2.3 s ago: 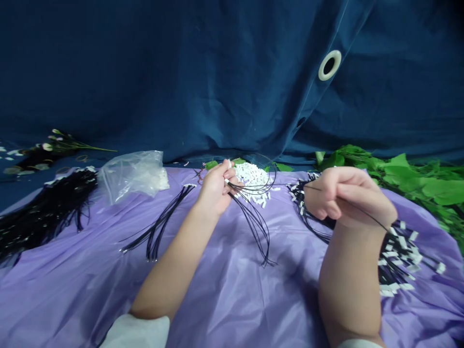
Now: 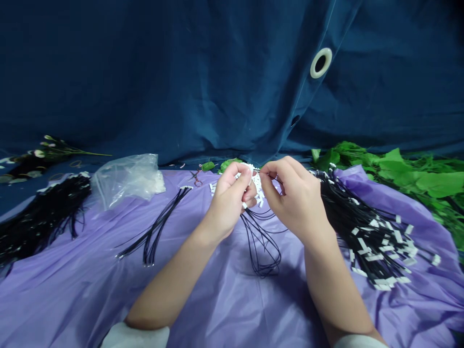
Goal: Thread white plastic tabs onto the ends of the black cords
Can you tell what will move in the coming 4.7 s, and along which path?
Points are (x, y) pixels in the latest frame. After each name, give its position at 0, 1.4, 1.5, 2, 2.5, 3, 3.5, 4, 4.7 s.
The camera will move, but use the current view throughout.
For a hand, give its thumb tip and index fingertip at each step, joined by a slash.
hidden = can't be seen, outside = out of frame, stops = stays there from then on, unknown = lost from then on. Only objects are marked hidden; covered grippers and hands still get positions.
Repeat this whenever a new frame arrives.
black cord bundle with white end tabs: (257, 228) (247, 213) (244, 209) (245, 208) (253, 218) (252, 226) (251, 228) (250, 227) (282, 210)
left hand: (254, 167)/(250, 179) (222, 162)/(221, 164) (222, 161)/(222, 163) (228, 156)/(232, 164) (244, 160)/(242, 172) (244, 164)/(241, 180) (245, 166)/(241, 181) (248, 167)/(242, 181) (237, 147)/(247, 153)
right hand: (266, 174)/(262, 179) (247, 194)/(248, 201) (252, 191)/(254, 198) (391, 160)/(369, 163) (281, 172)/(272, 162) (270, 178)/(267, 186) (270, 178)/(266, 182) (262, 176)/(259, 176) (290, 199)/(299, 166)

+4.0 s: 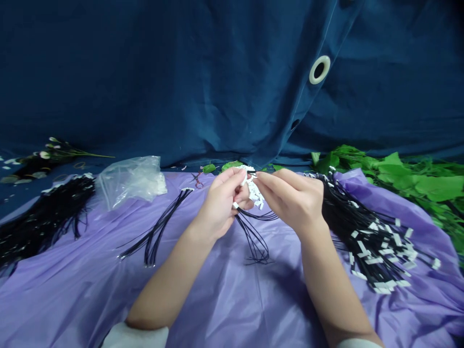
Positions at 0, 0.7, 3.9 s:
black cord bundle with white end tabs: (251, 228) (281, 211) (321, 290)
left hand: (249, 170)/(242, 183) (239, 151)/(248, 156) unknown
right hand: (262, 179)/(259, 179) (289, 200)/(298, 169) unknown

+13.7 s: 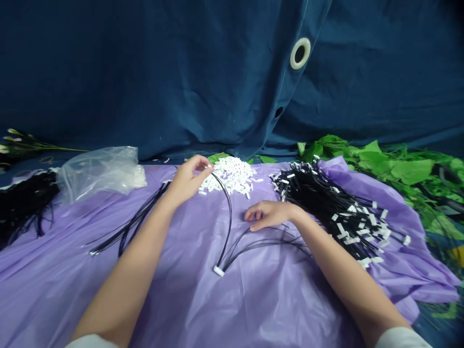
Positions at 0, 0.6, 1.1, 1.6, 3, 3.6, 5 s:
black cord bundle with white end tabs: (228, 242) (206, 216) (198, 214) (203, 222) (268, 224) (270, 224) (270, 231)
left hand: (213, 169)/(211, 168) (149, 138)/(137, 134) (103, 130)/(89, 129) (103, 131)/(92, 130) (240, 182)/(242, 176) (242, 186)/(244, 180) (245, 192)/(248, 186)
right hand: (251, 229)/(246, 221) (250, 216)/(256, 226) (279, 202)/(263, 193) (307, 184)/(295, 200) (255, 188)/(255, 193) (254, 189)/(253, 194) (258, 202)/(257, 210)

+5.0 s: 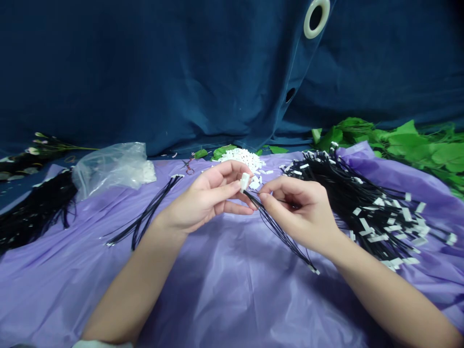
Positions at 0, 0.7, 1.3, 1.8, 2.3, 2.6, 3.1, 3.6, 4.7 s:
black cord bundle with white end tabs: (277, 230) (277, 229) (275, 229) (275, 230) (275, 231) (273, 221) (282, 232) (281, 232) (173, 210)
left hand: (248, 185)/(251, 178) (249, 186)/(253, 178) (250, 184)/(254, 178) (249, 183)/(253, 175) (249, 183)/(252, 174) (255, 183)/(255, 175) (258, 185)/(259, 179) (260, 187)/(261, 185) (138, 131)/(123, 116)
right hand: (264, 197)/(263, 205) (266, 199)/(266, 208) (264, 200)/(264, 207) (266, 201)/(265, 206) (267, 201)/(265, 206) (268, 201)/(265, 205) (265, 199)/(259, 204) (264, 197)/(260, 201) (210, 282)/(201, 234)

